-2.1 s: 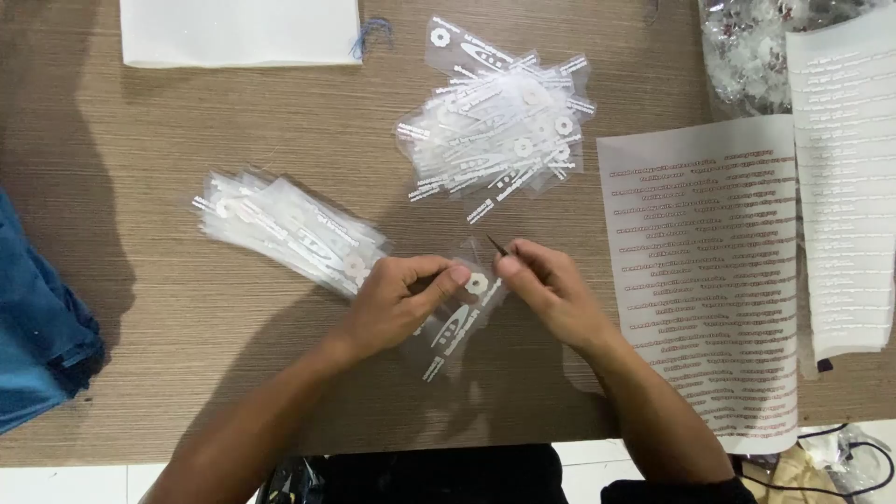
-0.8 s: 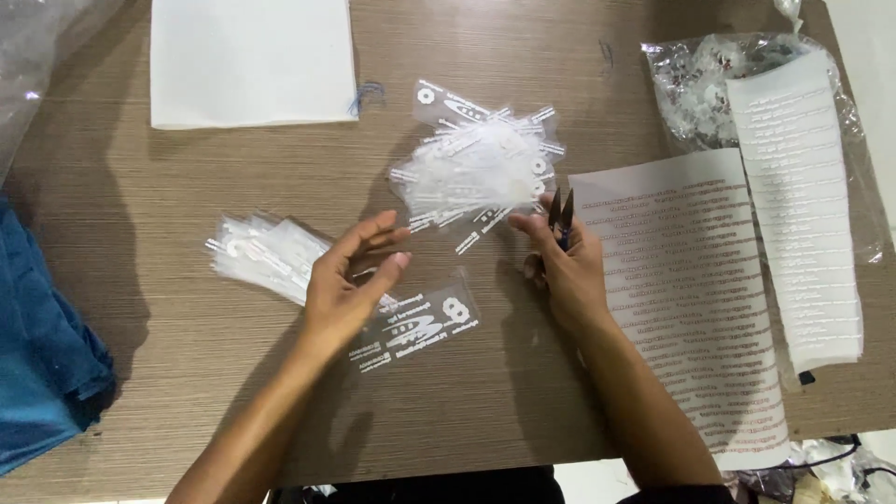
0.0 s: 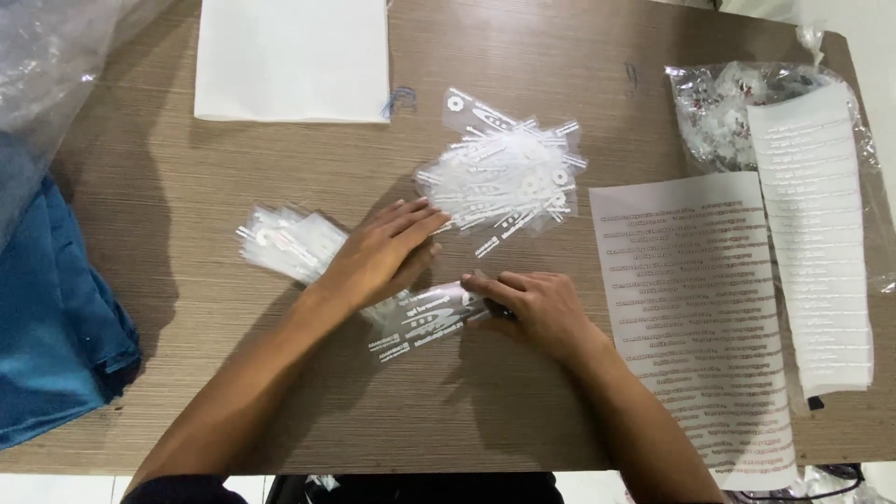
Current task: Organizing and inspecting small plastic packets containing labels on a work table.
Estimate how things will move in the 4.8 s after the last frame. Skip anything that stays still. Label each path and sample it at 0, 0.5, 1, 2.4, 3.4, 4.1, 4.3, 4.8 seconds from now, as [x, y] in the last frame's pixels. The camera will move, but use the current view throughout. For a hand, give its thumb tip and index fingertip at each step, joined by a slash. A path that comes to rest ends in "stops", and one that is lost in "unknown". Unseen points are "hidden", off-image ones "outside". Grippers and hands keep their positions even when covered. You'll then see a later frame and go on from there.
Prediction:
black thread snips: [493, 304] [532, 285] [533, 277] [528, 290] [521, 292] [525, 286] [511, 296] [488, 284]
clear label with white print: [427, 309] [438, 271] [449, 255] [487, 262] [451, 323] [455, 298] [442, 307] [441, 323]
clear label with white print: [430, 325] [434, 280] [442, 269] [455, 341] stops
left hand: [438, 248]/[448, 221] [406, 220]/[459, 225] [411, 233]/[411, 252] [443, 260]/[456, 240] [458, 278]/[464, 280] [459, 262]/[464, 266] [457, 265]/[464, 270] [468, 282]/[475, 286]
right hand: [471, 324]/[464, 280] [488, 286]/[487, 248] [496, 271]/[505, 243] [480, 286]/[497, 270] [481, 290]/[481, 294] [492, 293]/[490, 295] [479, 305]/[484, 314] [495, 277]/[497, 316]

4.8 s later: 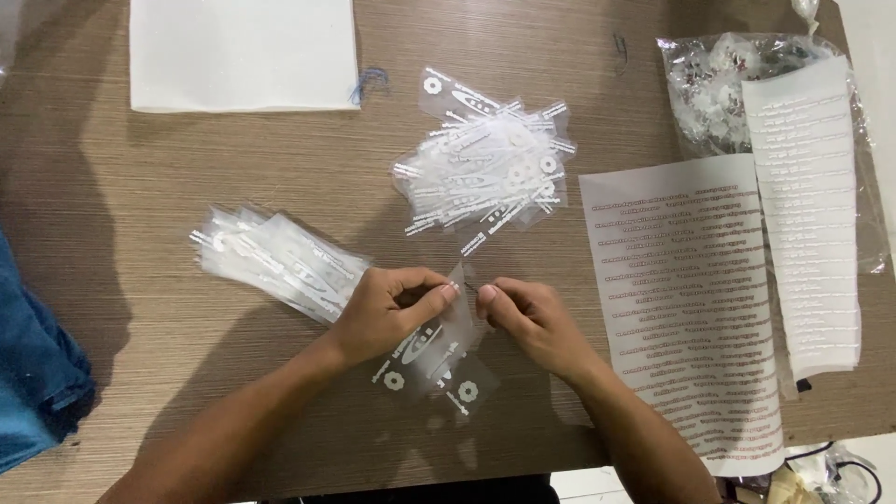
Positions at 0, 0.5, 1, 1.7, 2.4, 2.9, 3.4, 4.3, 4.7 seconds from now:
black thread snips: [476, 291] [471, 293] [470, 294] [467, 294] [546, 265] [514, 289] [554, 274] [527, 284] [592, 241]
clear label with white print: [427, 340] [426, 339] [424, 341] [423, 347] [467, 282] [449, 253] [470, 280] [449, 314] [500, 249]
left hand: [454, 291]/[462, 293] [455, 294]/[465, 297] [451, 297]/[461, 298] [454, 302]/[464, 303] [459, 302]/[466, 301] [446, 274]/[451, 260] [457, 296]/[464, 281] [462, 305]/[462, 297] [399, 257]/[417, 280]
right hand: [484, 284]/[487, 324] [475, 287]/[486, 324] [479, 291]/[491, 327] [475, 291]/[488, 327] [505, 265]/[503, 268] [467, 295]/[467, 277] [503, 272]/[505, 260] [481, 286]/[482, 285] [551, 239]/[545, 237]

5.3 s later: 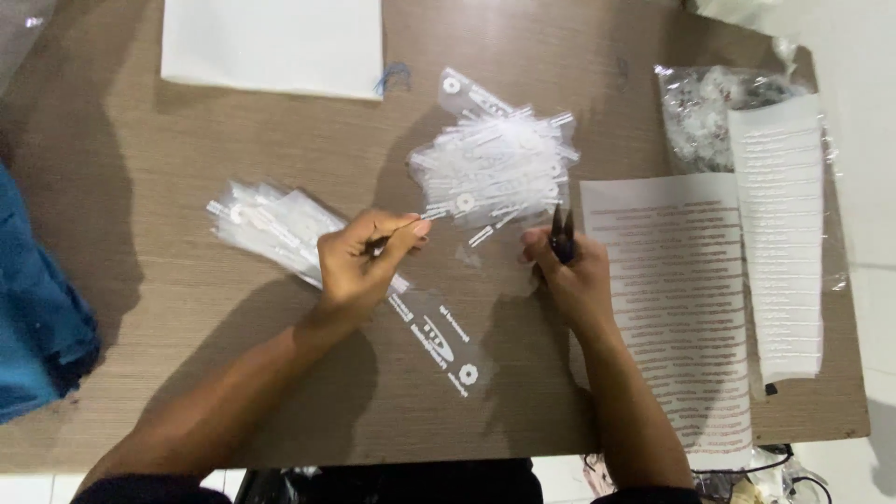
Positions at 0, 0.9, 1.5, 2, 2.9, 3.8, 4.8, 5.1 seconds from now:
black thread snips: [561, 235] [546, 277] [535, 309] [526, 284] [545, 272] [486, 289] [478, 297] [478, 296]
clear label with white print: [440, 340] [441, 292] [466, 260] [479, 287] [466, 311] [445, 337] [437, 347] [435, 348]
left hand: [425, 225]/[420, 219] [359, 197]/[386, 167] [449, 257]/[453, 259] [481, 279]/[480, 285] [473, 278]/[473, 280] [477, 295]/[468, 318] [478, 309]/[468, 326] [477, 309]/[467, 330]
right hand: [524, 230]/[525, 248] [472, 301]/[457, 280] [499, 284]/[502, 257] [493, 279]/[490, 272] [505, 271]/[500, 271] [496, 285]/[501, 323] [485, 293]/[497, 329] [482, 293]/[495, 328]

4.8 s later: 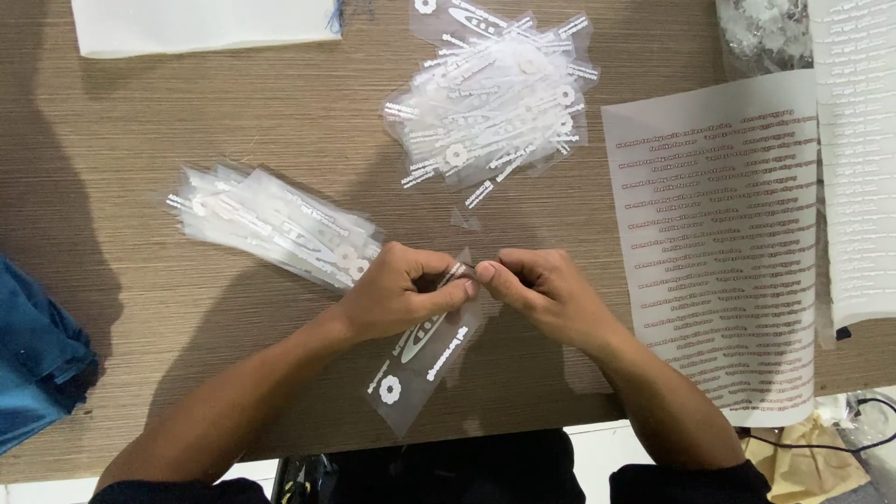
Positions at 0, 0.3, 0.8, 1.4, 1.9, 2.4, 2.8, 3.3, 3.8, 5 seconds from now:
black thread snips: [476, 272] [475, 271] [473, 270] [535, 243] [575, 216] [606, 175] [523, 229] [387, 264] [378, 251] [513, 264]
clear label with white print: [424, 343] [423, 343] [423, 344] [461, 264] [496, 211] [504, 123] [504, 123] hidden hidden hidden
clear label with white print: hidden hidden hidden hidden hidden hidden [293, 236] [304, 240] [305, 230] [402, 293]
left hand: [474, 288]/[465, 308] [474, 288]/[464, 312] [474, 288]/[465, 310] [437, 226]/[456, 235] [469, 266]/[473, 249] [492, 371]/[460, 363] [463, 426]/[443, 392] [456, 436]/[445, 400] [450, 434]/[448, 404] [448, 288]/[469, 275]
right hand: [482, 267]/[501, 306] [479, 268]/[498, 305] [481, 264]/[505, 303] [475, 262]/[513, 257] [509, 216]/[544, 223] [546, 167]/[572, 189] [489, 216]/[479, 224] [357, 297]/[335, 237] [383, 251]/[322, 224] [453, 249]/[470, 226]

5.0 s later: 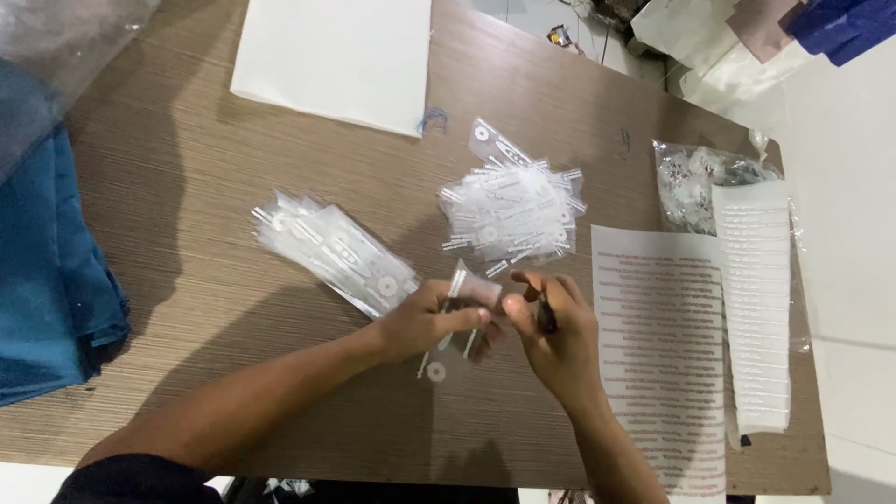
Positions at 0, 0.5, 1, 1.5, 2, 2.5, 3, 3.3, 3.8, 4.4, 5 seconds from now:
black thread snips: [543, 312] [541, 313] [510, 304] [503, 302] [502, 302] [500, 301] [537, 316] [580, 292] [619, 262] [558, 283] [483, 308]
clear label with white print: [456, 319] [459, 328] [453, 341] [456, 346] [456, 348] [455, 349] [462, 343] [499, 300] [540, 252] [532, 203] [532, 203]
left hand: [495, 321]/[508, 316] [486, 292]/[490, 296] [484, 307]/[487, 311] [486, 311]/[491, 311] [487, 313]/[493, 314] [487, 315]/[491, 316] [490, 301]/[494, 308] [471, 282]/[478, 314] [490, 311]/[494, 311] [476, 422]/[461, 404] [429, 259]/[443, 244]
right hand: [503, 293]/[512, 281] [503, 304]/[508, 312] [528, 295]/[515, 338] [508, 299]/[507, 339] [508, 297]/[512, 339] [508, 296]/[511, 337] [510, 320]/[507, 326] [542, 280]/[546, 295] [590, 246]/[585, 263] [547, 270]/[538, 268] [463, 315]/[468, 263]

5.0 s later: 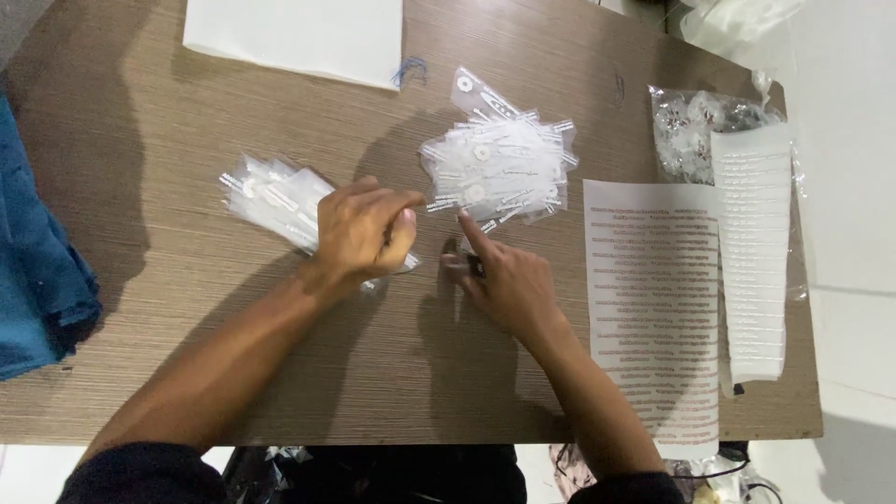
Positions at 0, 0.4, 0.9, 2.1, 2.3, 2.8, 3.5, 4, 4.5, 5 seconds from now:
black thread snips: [470, 265] [470, 291] [476, 256] [458, 281] [466, 272] [463, 272] [470, 260] [476, 259] [466, 275] [468, 257]
left hand: [410, 214]/[425, 199] [413, 218]/[428, 198] [416, 243]/[448, 202] [418, 243]/[450, 203] [415, 241]/[451, 202] [416, 241]/[452, 202] [420, 243]/[452, 203] [425, 248]/[453, 198] stops
right hand: [450, 272]/[453, 219] [454, 303]/[450, 254] [452, 264]/[473, 213] [444, 301]/[442, 233] [440, 276]/[455, 221] [437, 281]/[448, 227] [449, 263]/[469, 216] [454, 270]/[476, 209] [448, 288]/[453, 240] [448, 270]/[466, 214]

